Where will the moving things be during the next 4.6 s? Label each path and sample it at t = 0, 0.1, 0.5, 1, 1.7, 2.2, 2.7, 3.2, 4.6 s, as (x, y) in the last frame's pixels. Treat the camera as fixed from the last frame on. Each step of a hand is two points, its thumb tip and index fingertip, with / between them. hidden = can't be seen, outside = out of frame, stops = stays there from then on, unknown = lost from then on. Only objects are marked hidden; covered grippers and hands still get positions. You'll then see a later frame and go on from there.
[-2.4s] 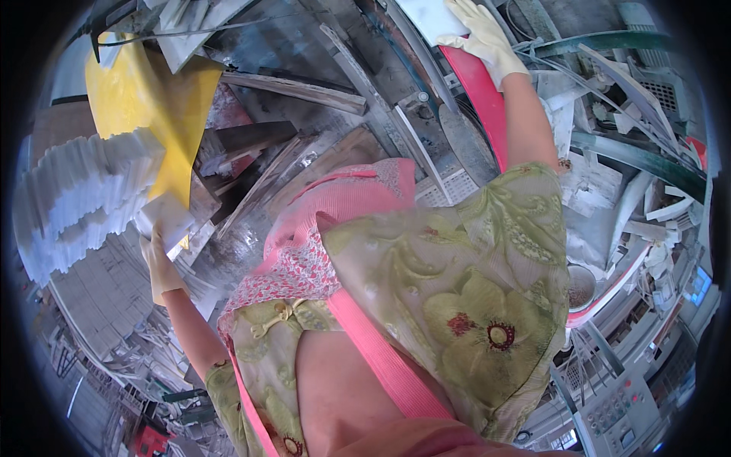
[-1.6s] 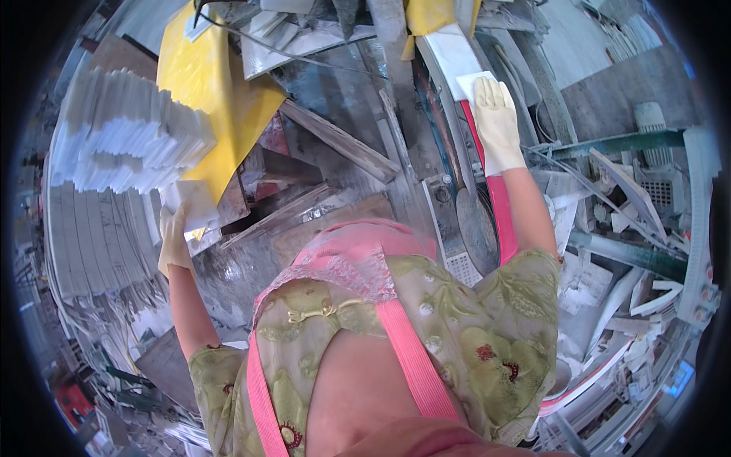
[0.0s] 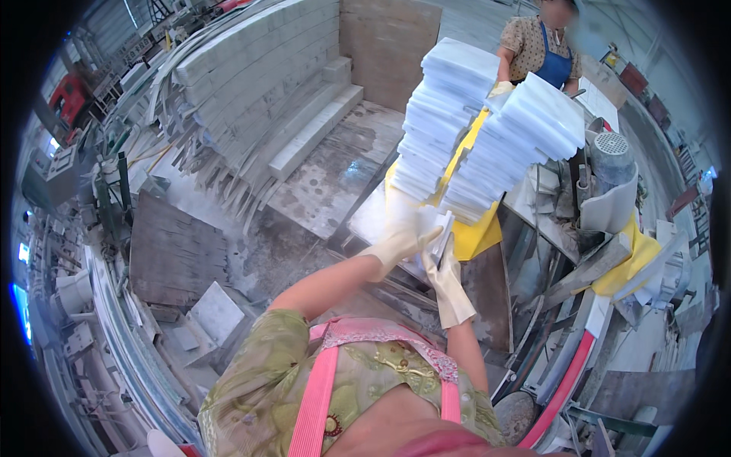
small bunch of white marble tiles: hidden hidden hidden hidden (596, 330) (596, 318) (592, 307) (583, 329) (566, 369)
left hand: (442, 236)/(415, 215) (446, 247)/(415, 208) (433, 248)/(403, 207) (430, 247)/(403, 209) (435, 249)/(401, 211) (422, 241)/(400, 213) (421, 245)/(392, 206) (420, 242)/(402, 212) (418, 234)/(400, 204)
right hand: (425, 245)/(441, 234) (418, 256)/(449, 230) (425, 271)/(449, 225) (415, 261)/(443, 204) (411, 260)/(429, 234) (582, 303)/(598, 307) (581, 298)/(600, 302) (575, 323)/(594, 326) (562, 381)/(578, 364)

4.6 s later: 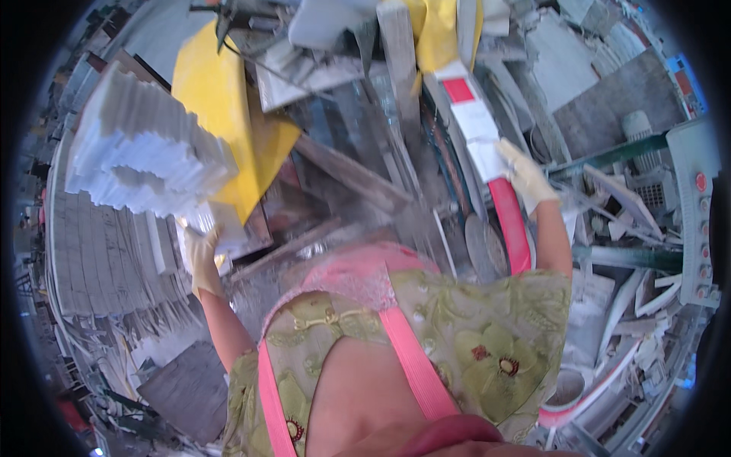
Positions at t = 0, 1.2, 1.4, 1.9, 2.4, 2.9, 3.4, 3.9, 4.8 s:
small bunch of white marble tiles: (489, 160) (475, 125) (478, 122) (268, 194) (215, 224) hidden hidden hidden hidden
left hand: (220, 225)/(198, 219) (220, 226)/(196, 222) (224, 225)/(197, 217) (227, 212)/(206, 227) (223, 210)/(203, 218) (242, 227)/(190, 226) (239, 239)/(187, 233) (238, 238)/(186, 235) (233, 231)/(189, 213)
right hand: (500, 171)/(498, 142) (480, 141)/(476, 113) (478, 131)/(482, 116) (292, 172)/(293, 166) (226, 233)/(233, 203) (256, 248)/(229, 190) (260, 247)/(230, 195) (255, 251)/(231, 200) (242, 254)/(232, 194)

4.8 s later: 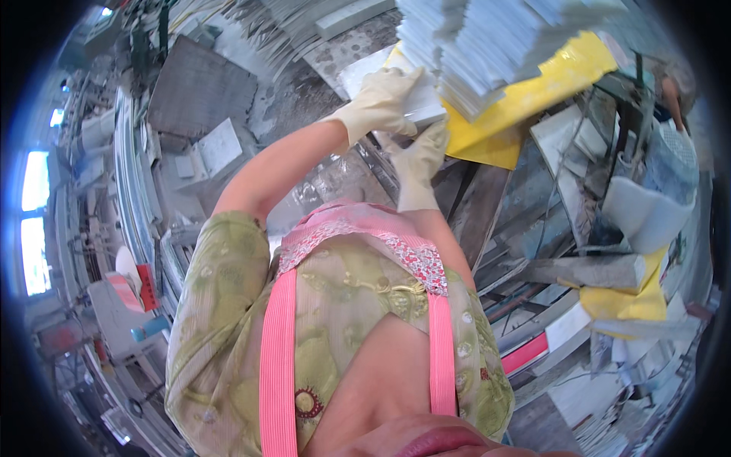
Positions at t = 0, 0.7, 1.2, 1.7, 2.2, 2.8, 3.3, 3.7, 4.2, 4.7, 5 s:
thick stack of white marble tiles: (418, 98) (408, 103) (407, 98) (421, 111) (293, 64) (212, 82) (273, 14) outside outside stops
left hand: (408, 129)/(414, 68) (376, 89)/(367, 84) (395, 120)/(394, 52) (401, 132)/(409, 73) (280, 80)/(277, 42) (213, 77)/(203, 62) (272, 13)/outside outside outside outside outside
right hand: (381, 139)/(444, 114) (441, 85)/(424, 81) (434, 83)/(417, 79) (432, 85)/(423, 78) (333, 34)/(339, 28) (370, 38)/(367, 44) (396, 59)/(390, 66) outside outside outside outside

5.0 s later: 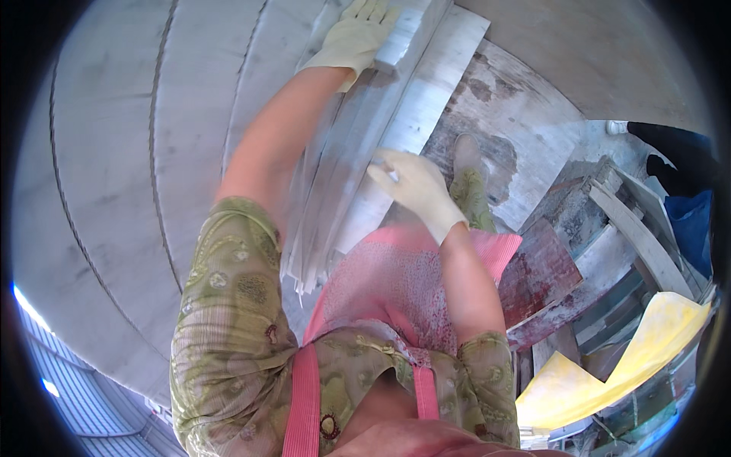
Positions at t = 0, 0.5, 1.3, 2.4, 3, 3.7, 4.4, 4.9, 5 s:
left hand: (376, 42)/(392, 5) (344, 132)/(342, 118) (335, 148)/(333, 141) (337, 149)/(339, 136) (314, 120)/(333, 106) (330, 172)/(332, 165) (324, 199)/(324, 187) (330, 231)/(332, 220) (330, 259)/(333, 248)
right hand: (373, 170)/(380, 163) (435, 48)/(433, 50) (392, 26)/(422, 1) (369, 45)/(377, 12) (381, 62)/(421, 48) (421, 102)/(457, 78) (375, 62)/(371, 20) (499, 280)/(510, 268) (520, 313)/(534, 306)

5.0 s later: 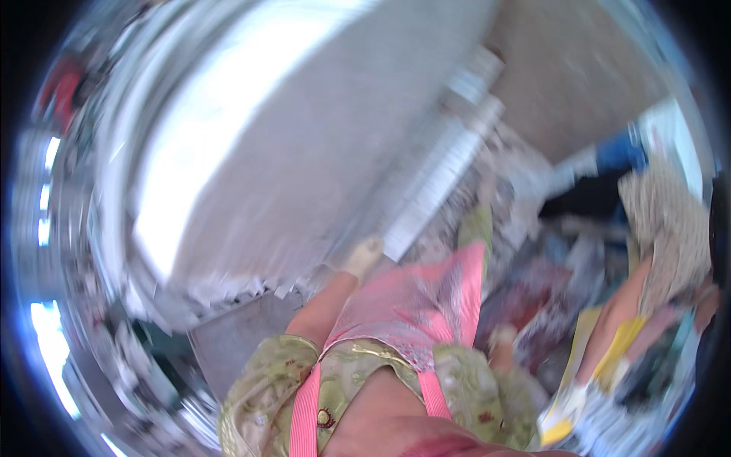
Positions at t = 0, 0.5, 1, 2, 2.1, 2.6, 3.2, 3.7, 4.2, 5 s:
left hand: (381, 242)/(379, 241) (368, 278)/(367, 282) (427, 334)/(408, 332) outside/(500, 455) outside/(502, 456) outside outside/(560, 455) outside/(559, 450) outside/(561, 452) (557, 454)/(556, 447)
right hand: (544, 278)/(552, 268) (498, 354)/(494, 356) (426, 421)/(415, 420) (477, 447)/(472, 443) (479, 448)/(474, 444) outside outside outside outside outside

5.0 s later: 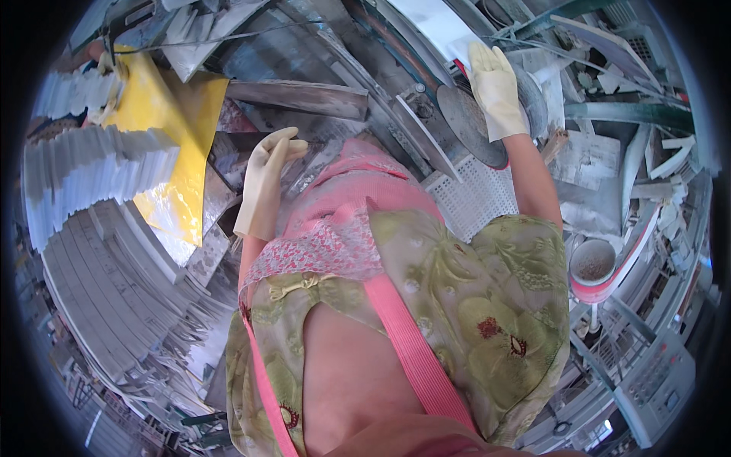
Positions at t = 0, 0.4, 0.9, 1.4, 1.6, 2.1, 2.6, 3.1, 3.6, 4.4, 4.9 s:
small bunch of white marble tiles: (468, 50) (452, 40) (438, 23) (180, 200) (184, 219) (194, 211) (191, 198) (184, 203) stops
left hand: (284, 138)/(292, 132) (274, 151)/(283, 144) (248, 173)/(260, 164) (163, 215)/(181, 209) (179, 219)/(188, 224) (202, 216)/(185, 224) (198, 206)/(183, 211) (192, 210)/(181, 213) (190, 209)/(181, 211) (178, 207)/(185, 211) (185, 206)/(185, 211)
right hand: (470, 68)/(473, 46) (456, 56)/(448, 29) (422, 25)/(433, 13) (178, 215)/(185, 199) (201, 239)/(196, 222) (200, 201)/(179, 192) (209, 192)/(191, 181) (205, 190)/(181, 189) (228, 210)/(186, 180) (209, 235)/(176, 182) (213, 231)/(176, 189)

